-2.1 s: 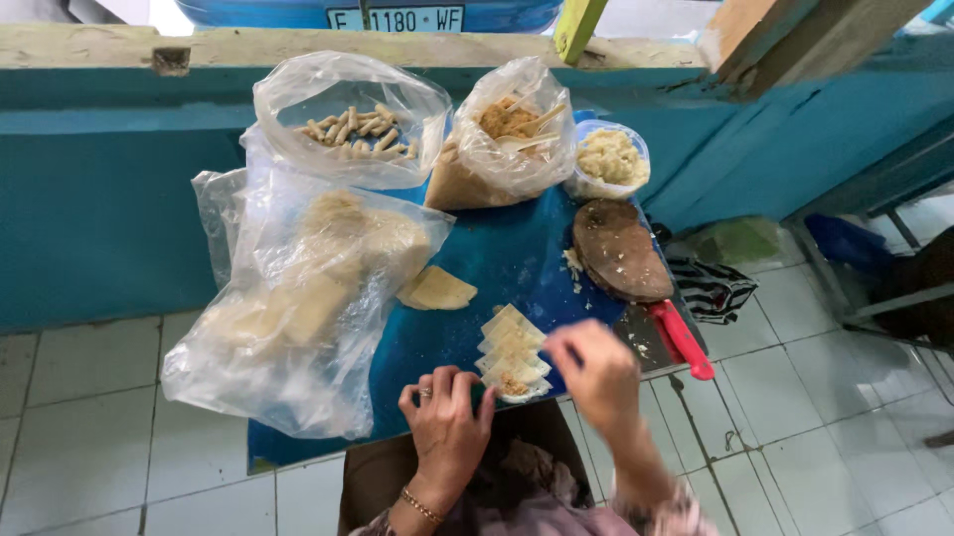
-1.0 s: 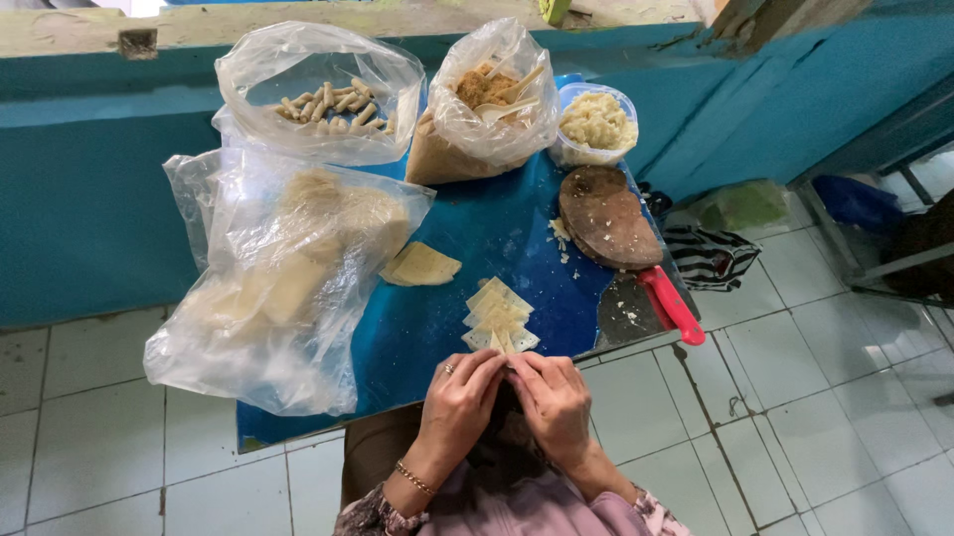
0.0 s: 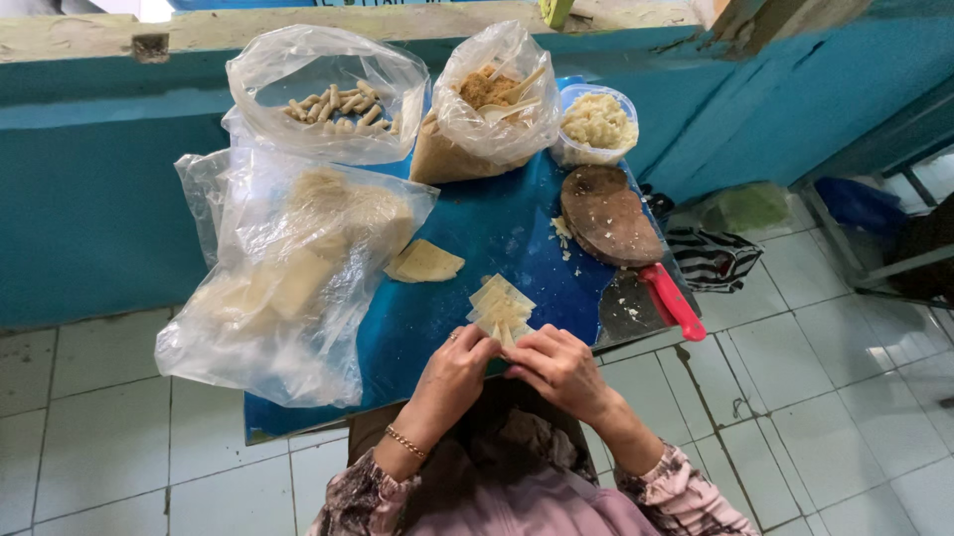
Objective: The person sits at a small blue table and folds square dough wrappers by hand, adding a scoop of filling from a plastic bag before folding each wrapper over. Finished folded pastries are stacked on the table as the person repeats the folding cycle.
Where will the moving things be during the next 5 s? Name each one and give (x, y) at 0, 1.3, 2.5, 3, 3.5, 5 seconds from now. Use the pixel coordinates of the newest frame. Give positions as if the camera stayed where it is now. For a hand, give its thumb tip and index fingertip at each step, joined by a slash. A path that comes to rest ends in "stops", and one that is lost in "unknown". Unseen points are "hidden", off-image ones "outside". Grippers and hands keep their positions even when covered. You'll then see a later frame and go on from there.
thin pale dough wrapper: (504, 342) (495, 340) (495, 329) (491, 323) (492, 313) hidden
left hand: (484, 360)/(494, 352) (490, 342)/(487, 344) (494, 336)/(484, 326) (485, 320)/(482, 315) (487, 321)/(479, 311) (458, 323)/(452, 319)
right hand: (511, 370)/(507, 353) (505, 339)/(504, 333) (506, 329)/(503, 322) (508, 335)/(500, 320) (497, 313)/(498, 304) (491, 106)/(493, 109)

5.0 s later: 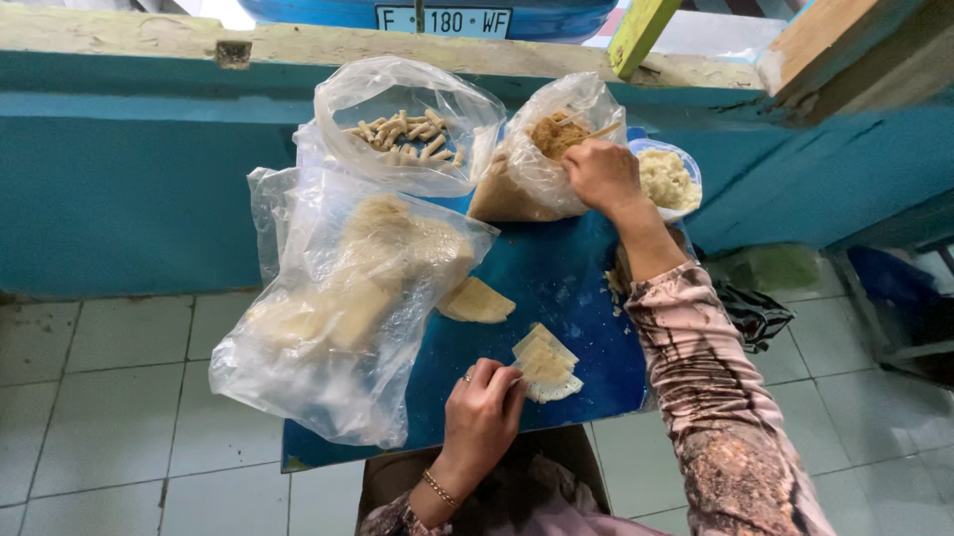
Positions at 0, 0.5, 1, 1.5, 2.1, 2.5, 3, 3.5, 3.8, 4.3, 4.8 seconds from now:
small white plastic spoon: hidden (599, 162) (591, 161) (594, 154) (589, 153) (597, 195) (576, 373) (576, 379) (603, 295) (580, 168) (580, 168)
left hand: (522, 383)/(517, 379) (534, 392)/(527, 392) (534, 395)/(529, 396) (536, 396)/(529, 397) (537, 395)/(531, 398) (532, 392)/(528, 388) (557, 405)/(573, 385) (552, 414)/(569, 394) (518, 391)/(512, 381) (530, 392)/(514, 381) (539, 395)/(523, 388)
right hand: (568, 158)/(568, 160) (624, 166)/(619, 172) (618, 163)/(621, 166) (620, 160)/(616, 166) (612, 156)/(612, 160) (631, 208)/(623, 213) (619, 390)/(619, 378) (623, 397)/(618, 385) (648, 312)/(642, 307) (594, 222)/(598, 197) (586, 393)/(598, 389)

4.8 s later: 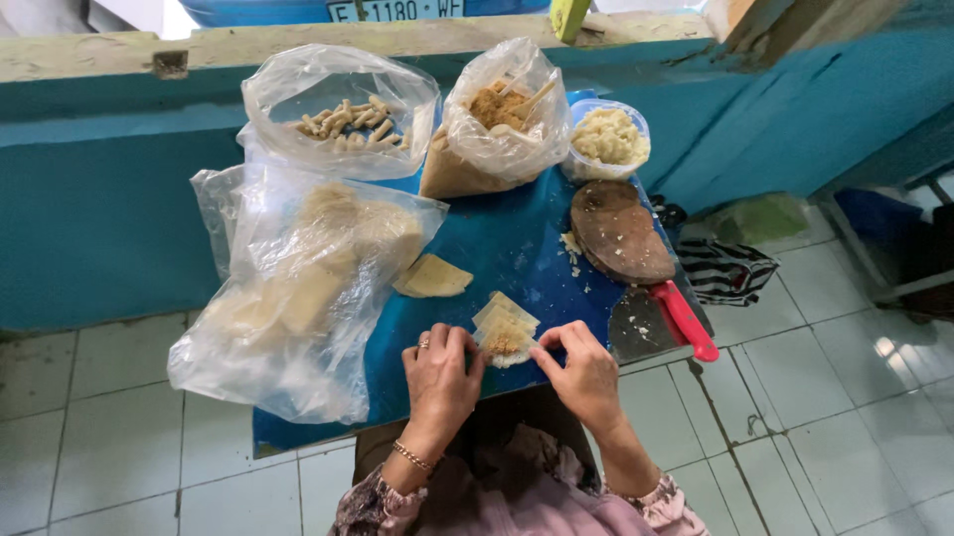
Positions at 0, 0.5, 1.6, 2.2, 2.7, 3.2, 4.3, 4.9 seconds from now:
thin pale dough wrapper: (507, 342) (502, 345) (503, 353) (502, 370) stops
left hand: (488, 356)/(470, 350) (485, 355)/(472, 353) (487, 378)/(496, 366) (490, 399)/(499, 390) (499, 374)/(497, 372) (488, 386)/(490, 379) (493, 384)/(489, 383) (481, 381)/(489, 373)
right hand: (533, 349)/(545, 344) (520, 355)/(523, 342) (509, 382)/(510, 366) (522, 393)/(510, 377) (514, 378)/(515, 372) (508, 382)/(505, 373) (507, 379)/(511, 374) (503, 374)/(505, 366)

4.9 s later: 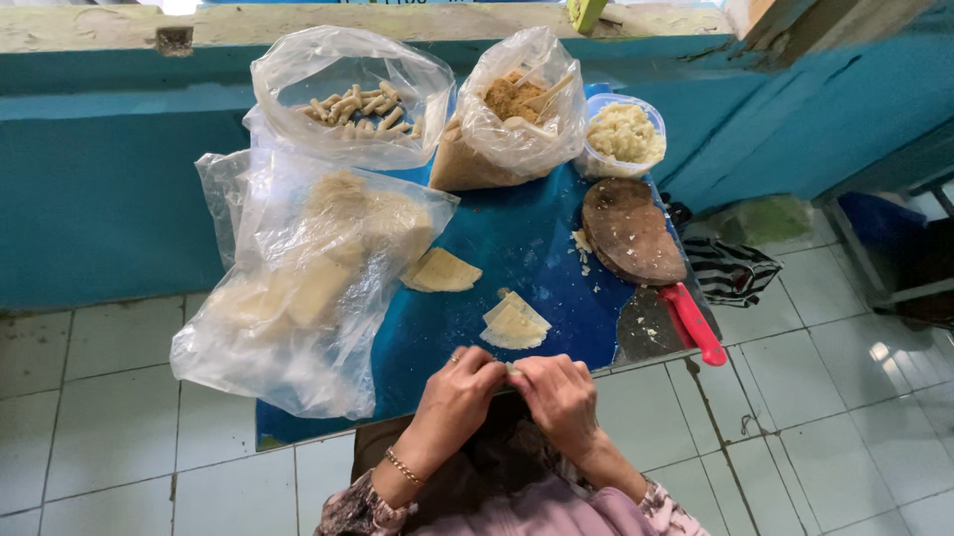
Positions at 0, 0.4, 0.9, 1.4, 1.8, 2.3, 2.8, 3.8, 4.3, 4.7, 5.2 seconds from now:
small white plastic spoon: (529, 127) (529, 127) (529, 127) (529, 127) (529, 127) (538, 97) (540, 291) (533, 328) (521, 99) (527, 122) (527, 122)
thin pale dough wrapper: (510, 369) (509, 365) (488, 355) (355, 69) hidden hidden hidden hidden hidden hidden hidden
left hand: (492, 381)/(500, 373) (490, 378)/(504, 368) (486, 357)/(485, 363) (486, 375)/(483, 356) (494, 376)/(483, 356) (498, 377)/(489, 362) (480, 350)/(481, 331) (501, 361)/(508, 344) (490, 359)/(475, 351) (488, 358)/(482, 355) (507, 358)/(502, 351)
right hand: (515, 374)/(517, 366) (518, 366)/(518, 353) (497, 368)/(494, 352) (415, 58)/(403, 39) (529, 101)/(537, 96) (572, 92)/(560, 94) (579, 287)/(559, 282) (575, 345)/(562, 334) (530, 104)/(534, 79) (541, 338)/(552, 326) (535, 346)/(542, 340)

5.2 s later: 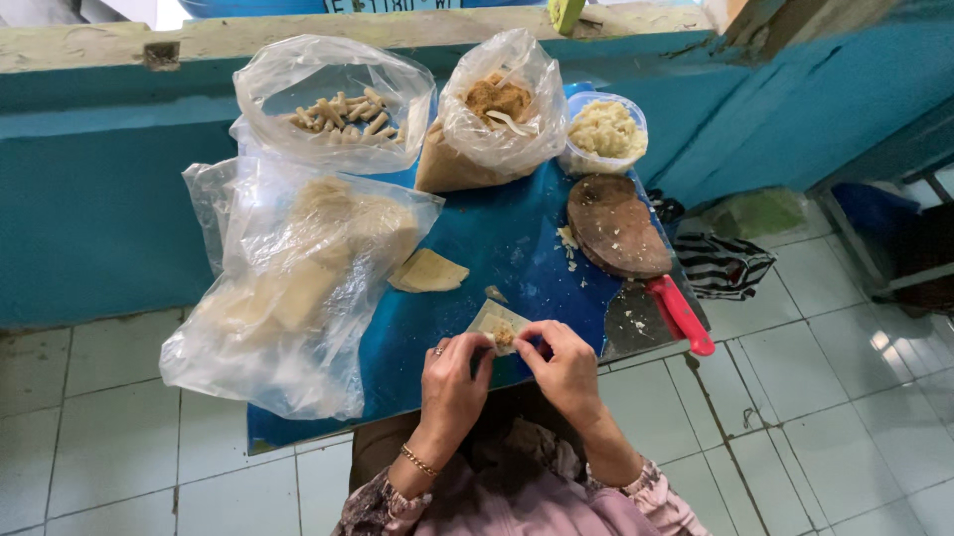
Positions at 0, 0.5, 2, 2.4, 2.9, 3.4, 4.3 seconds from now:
thin pale dough wrapper: (502, 337) (501, 343) (501, 365) (504, 354) (506, 363) (506, 360) (493, 336)
left hand: (491, 353)/(485, 346) (494, 352)/(493, 347) (499, 374)/(497, 369) (499, 366)/(491, 366) (500, 375)/(497, 376) (492, 373)/(499, 365) (482, 340)/(478, 339)
right hand: (519, 341)/(525, 334) (508, 355)/(505, 333) (507, 365)/(507, 356) (512, 376)/(512, 363) (513, 368)/(516, 361) (511, 361)/(507, 349) (493, 333)/(481, 314)

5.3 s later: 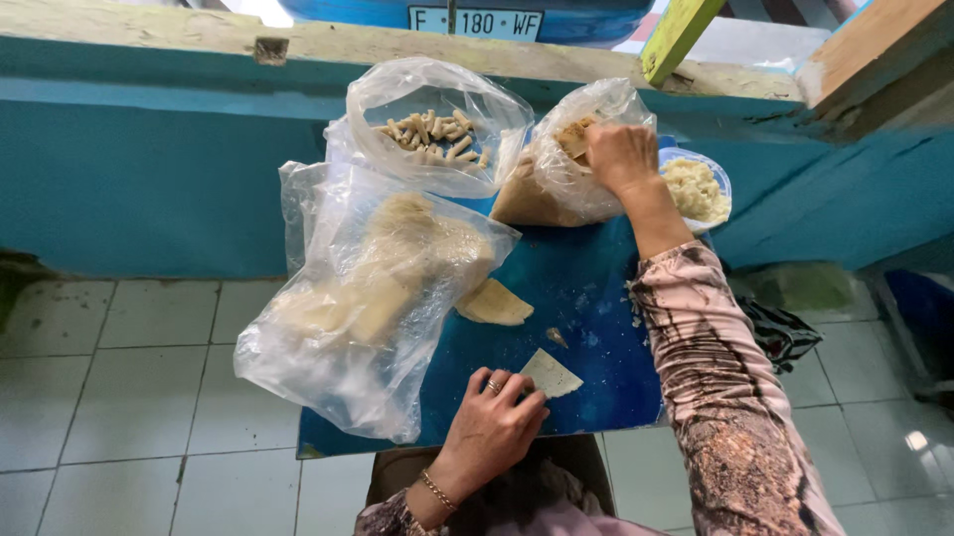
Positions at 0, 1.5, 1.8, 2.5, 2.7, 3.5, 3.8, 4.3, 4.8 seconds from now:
small white plastic spoon: hidden (582, 369) (585, 380) (594, 339) (644, 200) (617, 168) stops
left hand: (543, 413)/(538, 403) (539, 399)/(560, 380) (546, 408)/(569, 390) (528, 399)/(537, 383) (525, 394)/(524, 385) (534, 390)/(528, 387) (545, 387)/(535, 385) (544, 396)/(546, 391) (527, 393)/(540, 386)
right hand: (594, 139)/(596, 146) (602, 369)/(599, 365) (604, 383)/(602, 375) (622, 336)/(614, 338) (659, 204)/(653, 205) (584, 385)/(592, 383) (577, 387)/(582, 380) (569, 399)/(562, 380) (556, 391)/(558, 383)

